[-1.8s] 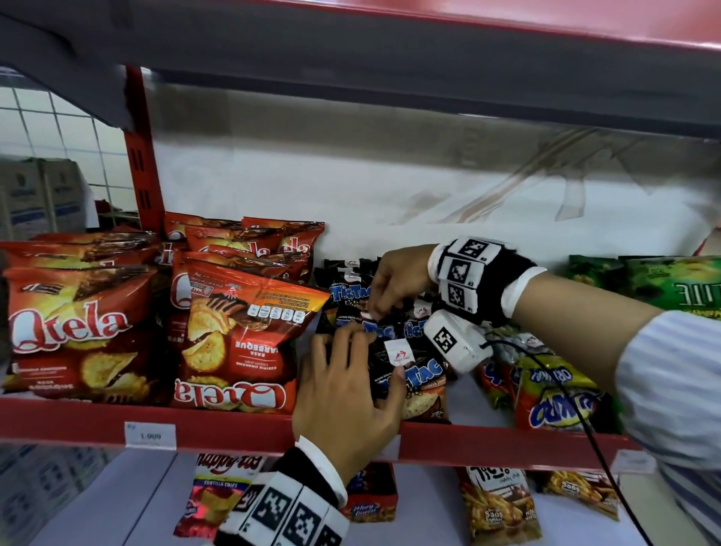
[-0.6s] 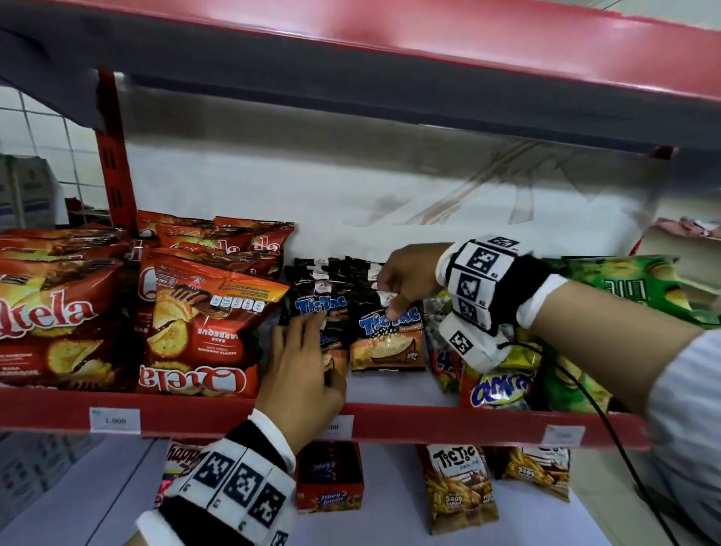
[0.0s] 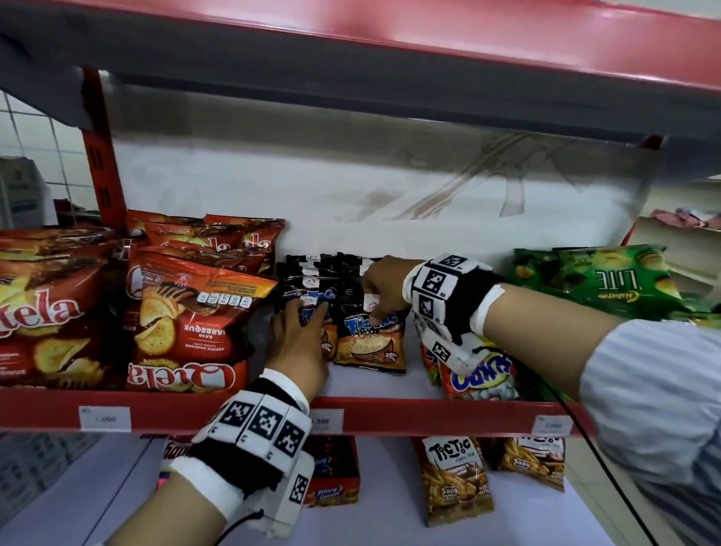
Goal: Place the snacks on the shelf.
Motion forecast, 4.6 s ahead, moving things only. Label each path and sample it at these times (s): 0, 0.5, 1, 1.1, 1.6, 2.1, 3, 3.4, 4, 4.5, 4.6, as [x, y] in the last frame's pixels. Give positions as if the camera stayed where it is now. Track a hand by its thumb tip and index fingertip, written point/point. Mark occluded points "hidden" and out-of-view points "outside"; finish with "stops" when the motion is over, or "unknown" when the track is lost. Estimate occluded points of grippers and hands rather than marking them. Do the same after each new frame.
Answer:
yellow Sukro packet: hidden hidden [465, 298] [465, 298] [465, 298] [476, 291] [453, 233] [453, 281] [462, 260] [419, 232] [422, 238]
green Chitato Lite bag: [573, 359] [573, 359] [573, 359] [573, 359] [573, 359] [587, 350] stops
left hand: [316, 350]/[321, 297] [341, 339]/[327, 302] [437, 353]/[421, 337] [449, 355]/[432, 340] [460, 261]/[458, 263] [487, 302]/[476, 281] [464, 222]/[456, 205] [454, 249]/[456, 227] [448, 255]/[447, 244] [428, 220]/[423, 202] [429, 227]/[424, 209]
right hand: [368, 322]/[376, 298] [376, 258]/[381, 246] [510, 231]/[506, 233] [531, 261]/[523, 264] [560, 241]/[555, 240] [578, 325]/[529, 295] [462, 192]/[469, 213] [463, 228]/[456, 229] [461, 252]/[467, 252] [480, 233]/[468, 232] [480, 234]/[467, 235]

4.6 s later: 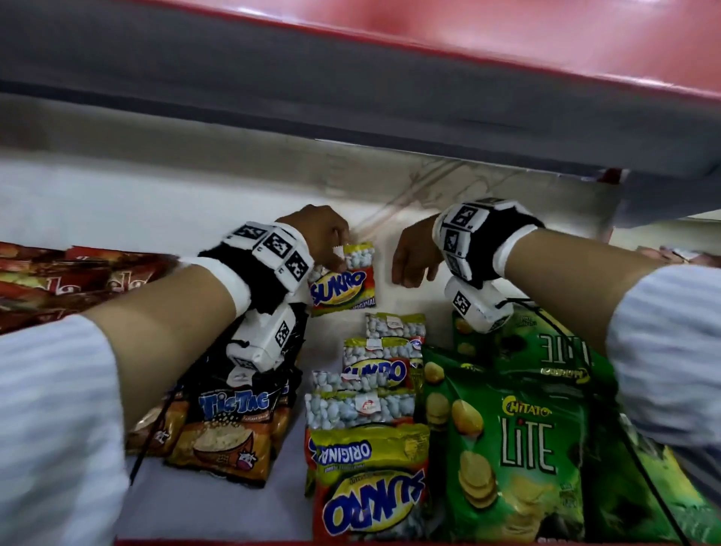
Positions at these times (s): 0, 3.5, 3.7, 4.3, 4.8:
yellow Sukro packet: [341, 382] [347, 377] [339, 354] [316, 346] [336, 359]
yellow Sukro packet: [360, 410] [360, 410] [360, 410] [353, 411] [339, 394]
right hand: [408, 279]/[398, 278] [376, 364]/[367, 361] [373, 343]/[383, 337] [355, 390]/[327, 380] [344, 358]/[333, 335]

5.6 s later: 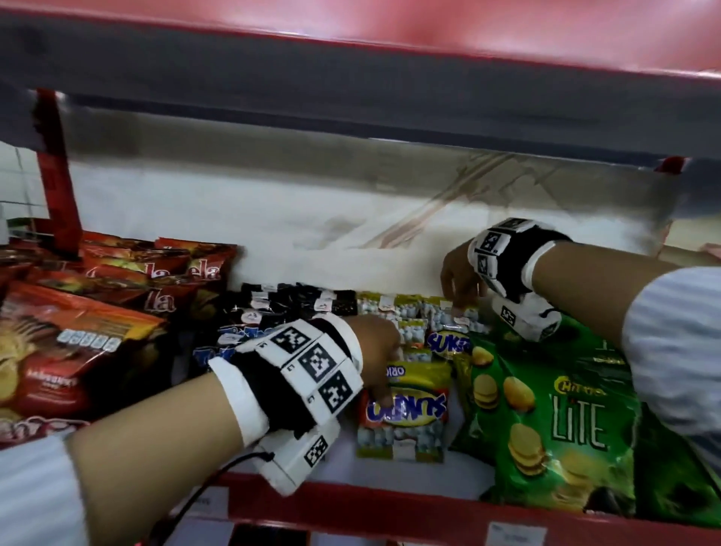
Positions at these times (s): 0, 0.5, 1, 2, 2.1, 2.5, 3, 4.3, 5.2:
yellow Sukro packet: [403, 411] [394, 400] [398, 390] [406, 371] [406, 371] hidden hidden hidden hidden
yellow Sukro packet: [453, 335] [453, 278] [395, 400] [397, 429] [397, 428] [393, 428] hidden hidden hidden
yellow Sukro packet: [437, 306] [437, 306] hidden hidden [457, 313] [414, 342] [385, 438] [393, 446] [370, 443]
green Chitato Lite bag: [616, 344] [616, 344] [616, 344] [616, 344] [616, 344] [616, 344] [616, 344] [616, 344] [583, 324]
green Chitato Lite bag: [566, 433] [566, 433] [566, 433] [566, 433] [566, 433] [566, 433] [566, 433] [566, 433] [544, 427]
left hand: [395, 400]/[381, 368] [382, 389]/[375, 340] [338, 349]/[353, 322] [383, 399]/[351, 375] [383, 400]/[358, 374] [333, 338]/[355, 335] [379, 436]/[354, 392] [389, 381]/[360, 325] [557, 449]/[529, 354]
right hand: [456, 307]/[454, 296] [454, 255]/[456, 240] [385, 362]/[386, 348] unknown

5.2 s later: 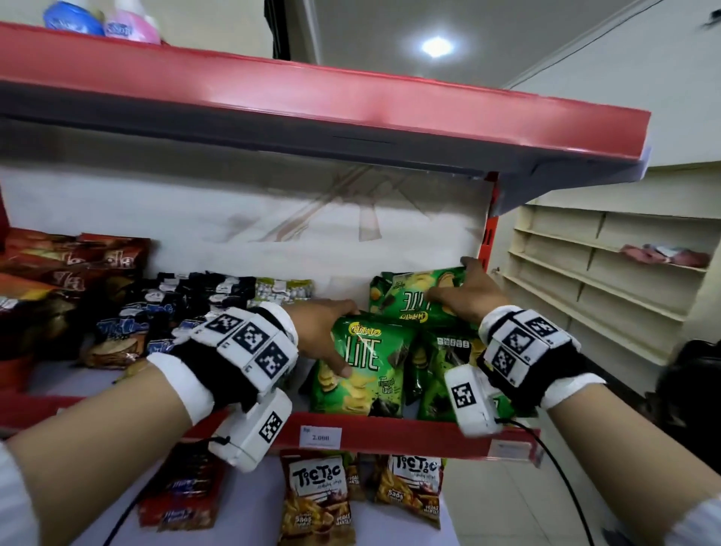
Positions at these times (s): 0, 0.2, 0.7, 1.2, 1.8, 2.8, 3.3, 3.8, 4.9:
green Chitato Lite bag: [419, 296] [430, 272] [464, 255] [422, 212] [481, 250] [475, 266] [466, 274] [439, 297] [436, 298]
green Chitato Lite bag: hidden hidden [411, 304] [411, 304] [411, 304] [411, 304] [385, 295] [379, 303] [374, 300]
green Chitato Lite bag: hidden hidden [412, 279] [412, 279] [410, 280] [359, 289] [343, 289] stops
left hand: [351, 373]/[357, 313] [372, 322]/[356, 294] [392, 261]/[386, 225] [403, 211]/[402, 192] [379, 280]/[385, 278] [392, 264]/[373, 269] [372, 279]/[370, 271] [367, 288]/[355, 288] [360, 286]/[361, 274]
right hand: [424, 291]/[465, 259] [434, 264]/[477, 217] [469, 261]/[469, 242] [442, 238]/[455, 201] [505, 257]/[502, 240] [499, 265]/[493, 258] [486, 268]/[478, 256] [450, 297]/[432, 277] [442, 299]/[433, 285]

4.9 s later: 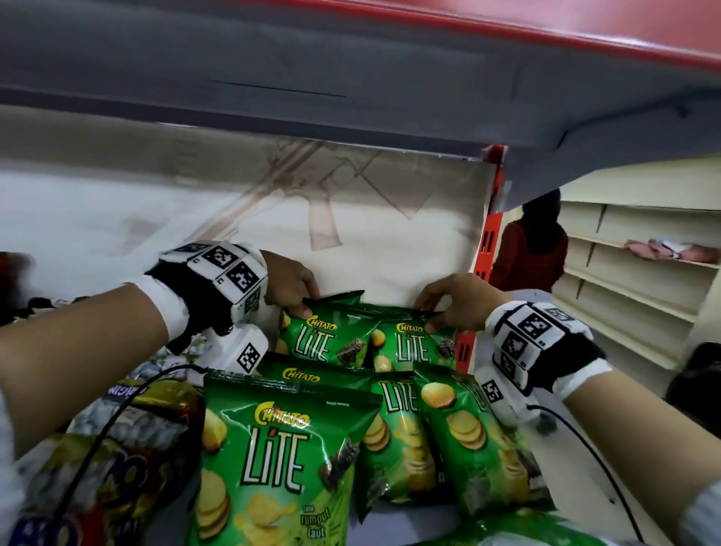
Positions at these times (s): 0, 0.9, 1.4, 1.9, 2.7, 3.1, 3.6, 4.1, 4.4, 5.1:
green Chitato Lite bag: [284, 467] [284, 467] [284, 467] [291, 461] [270, 538] stops
green Chitato Lite bag: [327, 338] [288, 382] [288, 382] [288, 382] [288, 382] [298, 376] hidden hidden hidden hidden
green Chitato Lite bag: [479, 439] [479, 439] [479, 439] [479, 439] [479, 439] [476, 429] [453, 420] [442, 424] [445, 432] [449, 438]
green Chitato Lite bag: [397, 433] [397, 433] [397, 433] [397, 433] [397, 433] [397, 433] [397, 433] [373, 423] [371, 423] [438, 353]
left hand: [310, 315]/[316, 296] [413, 283]/[385, 302] [314, 402]/[325, 375] [299, 380]/[317, 374] [281, 373]/[287, 354] [316, 332]/[314, 322] [423, 373]/[418, 336] [410, 375]/[411, 344] [410, 387]/[409, 362] [414, 398]/[408, 373]
right hand: [427, 328]/[415, 308] [434, 276]/[437, 282] [433, 270]/[431, 279] [458, 264]/[448, 270] [392, 342]/[380, 336] [450, 396]/[434, 378] [429, 337]/[426, 337] [482, 390]/[466, 389] [461, 376]/[439, 346] [465, 362]/[458, 352]

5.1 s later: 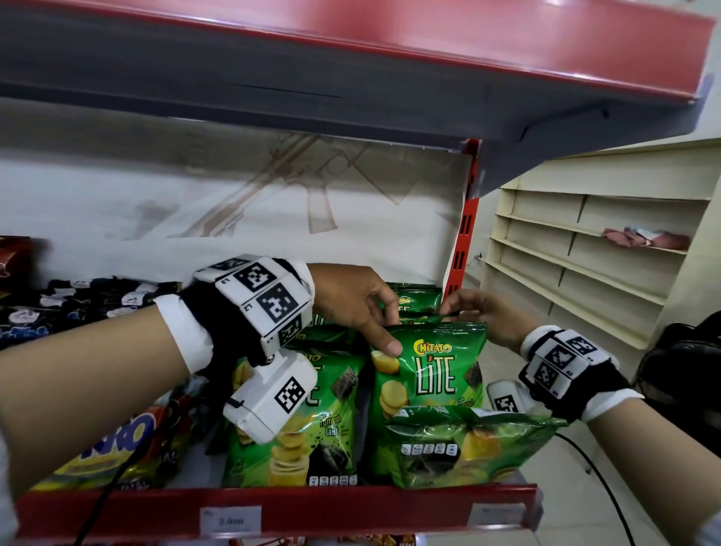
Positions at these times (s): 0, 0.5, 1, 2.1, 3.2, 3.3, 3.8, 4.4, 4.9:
green Chitato Lite bag: [295, 433] [295, 433] [295, 433] [298, 415] [315, 412] [313, 410] stops
green Chitato Lite bag: [462, 448] [462, 448] [462, 448] [427, 397] [441, 406] [438, 410] [437, 440] [447, 451] [436, 399]
green Chitato Lite bag: [428, 371] [415, 358] [420, 366] [417, 334] stops
green Chitato Lite bag: [422, 320] [431, 301] [427, 311] hidden hidden hidden hidden hidden hidden
left hand: [401, 349]/[396, 329] [394, 330]/[385, 311] [395, 319]/[387, 304] [296, 396]/[311, 334] [303, 360]/[302, 312] [290, 331]/[284, 297] [201, 301]/[200, 307] [211, 383]/[210, 393] [210, 416]/[203, 405]
right hand: [446, 328]/[440, 319] [458, 298]/[441, 289] [478, 294]/[460, 277] [442, 390]/[430, 334] [455, 395]/[437, 323] [454, 386]/[438, 318] [397, 318]/[399, 314] [475, 528]/[429, 413] [460, 384]/[461, 342]

